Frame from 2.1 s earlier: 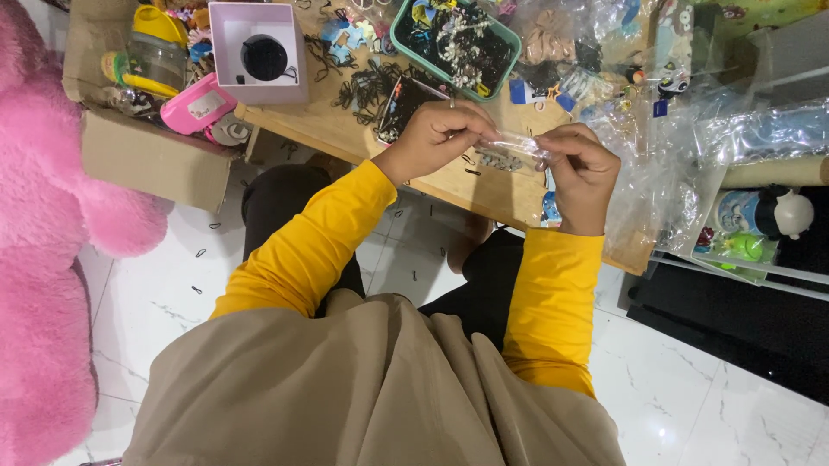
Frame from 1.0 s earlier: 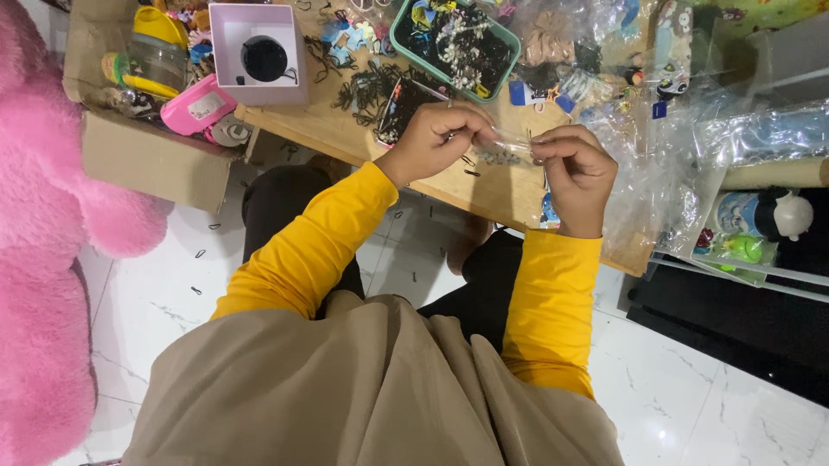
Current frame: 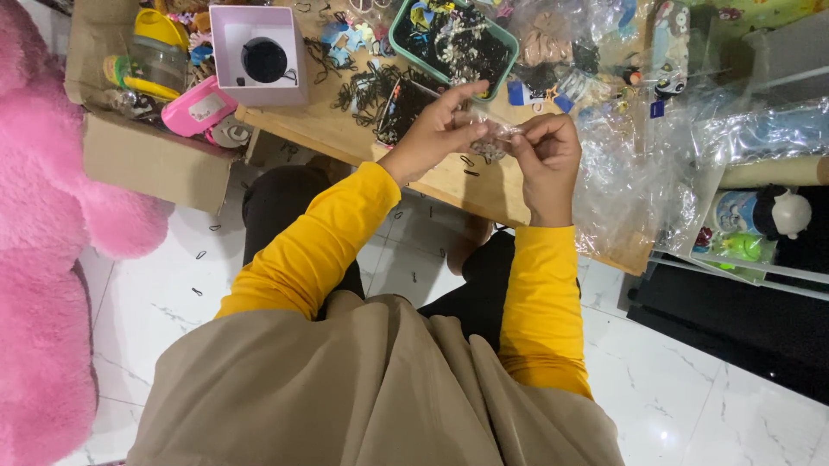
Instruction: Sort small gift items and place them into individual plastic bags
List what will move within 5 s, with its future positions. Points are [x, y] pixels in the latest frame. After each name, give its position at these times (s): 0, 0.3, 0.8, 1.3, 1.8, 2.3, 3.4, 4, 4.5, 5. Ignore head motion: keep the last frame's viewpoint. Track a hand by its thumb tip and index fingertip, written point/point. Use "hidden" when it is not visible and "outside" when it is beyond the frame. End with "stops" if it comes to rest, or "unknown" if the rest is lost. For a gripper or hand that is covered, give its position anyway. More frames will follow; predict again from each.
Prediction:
small clear bag of beaded accessories: [490, 136] [491, 136] [480, 127] [477, 119] [483, 124] [476, 116] [480, 134] [491, 150] [513, 156] [511, 137]
left hand: [487, 130]/[487, 82] [481, 118]/[489, 110] [473, 103]/[478, 100] [472, 103]/[476, 100] [476, 90]/[488, 108] [489, 120]/[486, 106] [495, 150]/[493, 140] [512, 138]/[512, 143] [504, 147]/[506, 141] [519, 114]/[514, 114]
right hand: [517, 132]/[536, 136] [518, 131]/[538, 122] [511, 113]/[509, 113] [500, 121]/[503, 126] [507, 130]/[505, 132] [523, 131]/[525, 114] [486, 123]/[490, 132] [497, 150]/[501, 148] [524, 158]/[527, 164] [524, 135]/[535, 131]

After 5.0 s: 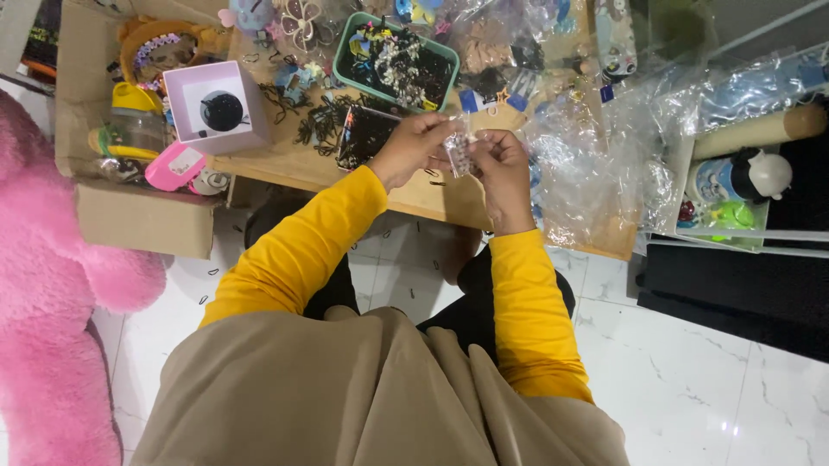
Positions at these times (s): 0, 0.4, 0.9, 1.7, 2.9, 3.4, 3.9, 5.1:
small clear bag of beaded accessories: [457, 146] [435, 126] [425, 101] [430, 133] [447, 130] [435, 122] [440, 126] [439, 132]
left hand: [458, 124]/[457, 124] [430, 102]/[434, 104] [411, 83]/[411, 83] [432, 124]/[438, 119] [438, 132]/[449, 133] [430, 102]/[441, 102] [433, 117]/[437, 99] [439, 127]/[439, 90]
right hand: [469, 142]/[479, 137] [437, 124]/[449, 115] [427, 101]/[440, 94] [425, 116]/[433, 98] [453, 95]/[461, 94] [463, 83]/[466, 89] [477, 84]/[479, 81] [436, 119]/[438, 112]

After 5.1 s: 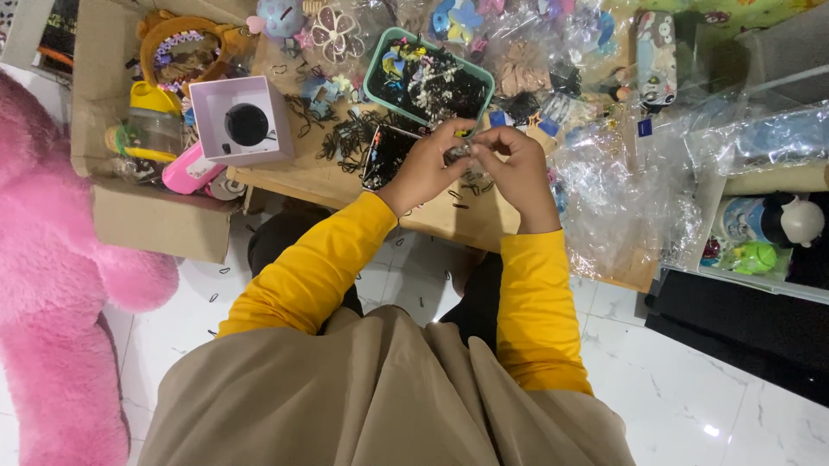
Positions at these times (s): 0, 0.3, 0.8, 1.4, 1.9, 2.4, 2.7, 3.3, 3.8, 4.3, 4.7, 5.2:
small clear bag of beaded accessories: [471, 162] [481, 159] [515, 103] [518, 72] [513, 53] hidden hidden hidden hidden hidden hidden hidden
empty small clear plastic bag: hidden hidden hidden hidden hidden hidden hidden hidden hidden hidden [616, 181] [571, 192]
small square box of black hair elastics: [389, 157] [389, 157] [389, 157] [389, 157] [389, 157] [389, 157] [389, 157] [407, 163] [400, 156] [395, 166] stops
left hand: [472, 157]/[475, 119] [475, 150]/[475, 137] [466, 142]/[465, 126] [450, 118]/[457, 109] [440, 112]/[454, 109] [438, 106]/[451, 101] [411, 107]/[408, 120] [398, 166]/[375, 139] [445, 186]/[445, 157] [521, 246]/[529, 222] [528, 246]/[534, 225] [550, 194]/[545, 167]
right hand: [470, 149]/[472, 141] [500, 125]/[499, 131] [541, 99]/[531, 102] [544, 76]/[536, 78] [536, 34]/[534, 37] [511, 143]/[509, 128] [450, 183]/[452, 169] [428, 180]/[440, 176] [472, 182]/[496, 147] [580, 207]/[642, 174] [605, 189]/[608, 182] [596, 182]/[603, 185]

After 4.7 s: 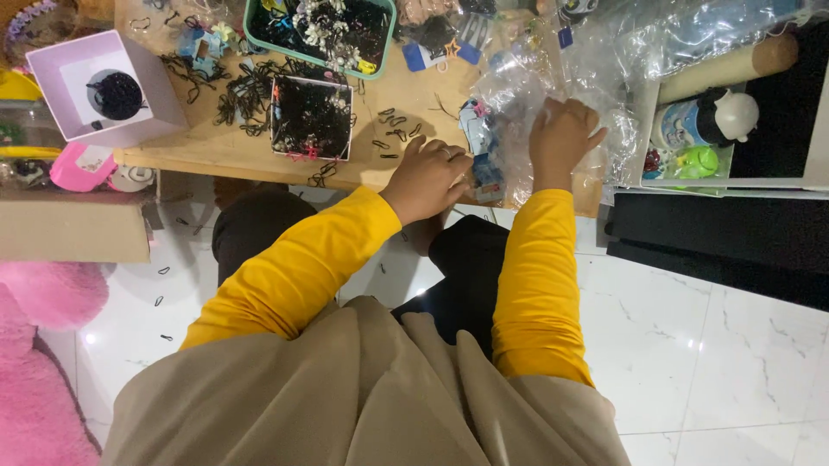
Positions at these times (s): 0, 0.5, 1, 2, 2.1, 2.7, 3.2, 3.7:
empty small clear plastic bag: [551, 106] [490, 116] [435, 74] [342, 43] [337, 39] [327, 41] [322, 38] [329, 54]
left hand: [465, 188]/[470, 165] [467, 121]/[461, 93] [409, 84]/[399, 56] [330, 56]/[334, 16] [323, 56]/[330, 11] [318, 52]/[320, 22] [304, 39]/[313, 33] [303, 32]/[310, 35]
right hand: [541, 117]/[543, 108] [513, 100]/[521, 102] [465, 77]/[466, 86] [341, 41]/[350, 20] [331, 38]/[340, 20] [333, 32]/[331, 38] [328, 33]/[327, 45] [355, 31]/[354, 39]

